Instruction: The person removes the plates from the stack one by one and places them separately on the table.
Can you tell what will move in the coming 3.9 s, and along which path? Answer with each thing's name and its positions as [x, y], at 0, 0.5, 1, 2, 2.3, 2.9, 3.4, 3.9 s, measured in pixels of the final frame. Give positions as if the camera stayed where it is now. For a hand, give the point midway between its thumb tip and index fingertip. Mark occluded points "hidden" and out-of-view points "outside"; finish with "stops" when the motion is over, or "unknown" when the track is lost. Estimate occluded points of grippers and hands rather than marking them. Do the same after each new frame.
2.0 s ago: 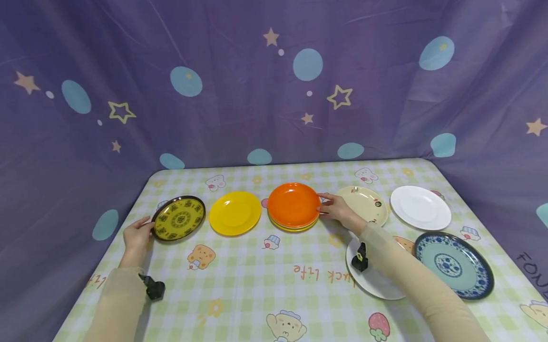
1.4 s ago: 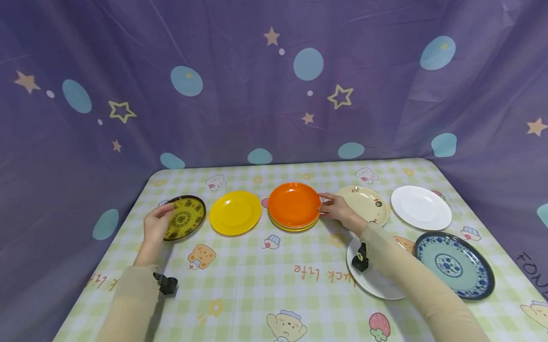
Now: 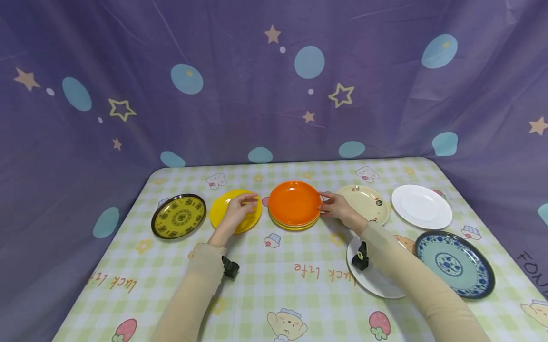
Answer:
left hand: [250, 199] [261, 200] [265, 203] [265, 203] [265, 203] [263, 202] [260, 201] [256, 201]

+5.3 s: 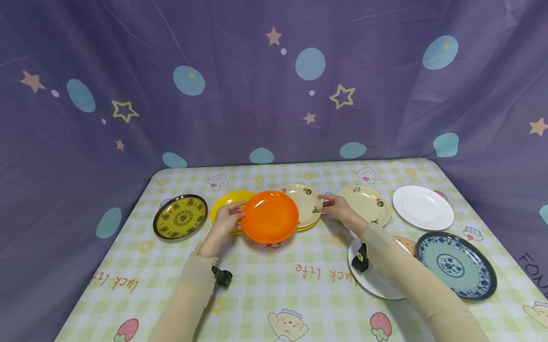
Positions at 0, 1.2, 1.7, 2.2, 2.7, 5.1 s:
orange plate: [270, 217] [239, 235] [224, 242] [211, 247] [195, 253] hidden
left hand: [239, 208] [209, 219] [196, 224] [182, 231] [166, 238] unknown

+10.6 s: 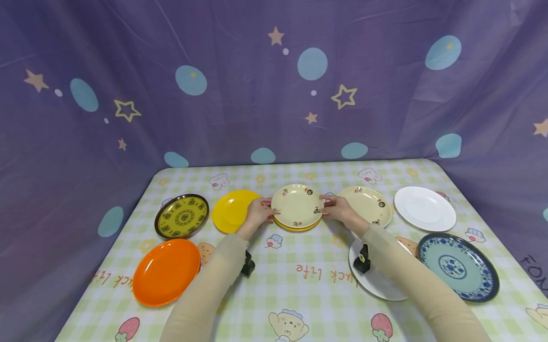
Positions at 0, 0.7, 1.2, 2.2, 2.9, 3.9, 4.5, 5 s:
cream plate with small printed pictures: [297, 205] [296, 206] [293, 208] [290, 219] [280, 233] [259, 252] [245, 260] [237, 265]
left hand: [270, 206] [268, 207] [265, 205] [262, 208] [254, 214] [241, 226] [232, 231] [224, 235]

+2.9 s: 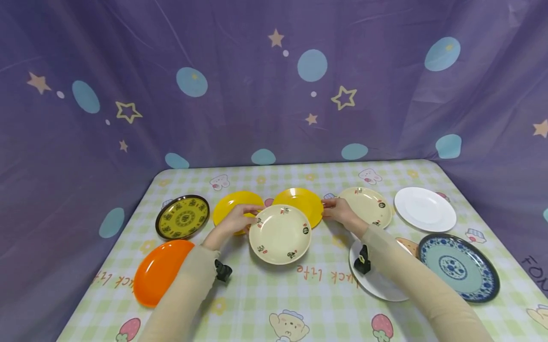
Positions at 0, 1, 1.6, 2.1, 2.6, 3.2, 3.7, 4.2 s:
cream plate with small printed pictures: [280, 234] [259, 253] [246, 261] [238, 265] stops
left hand: [255, 214] [241, 227] [232, 232] [225, 235] [223, 237] stops

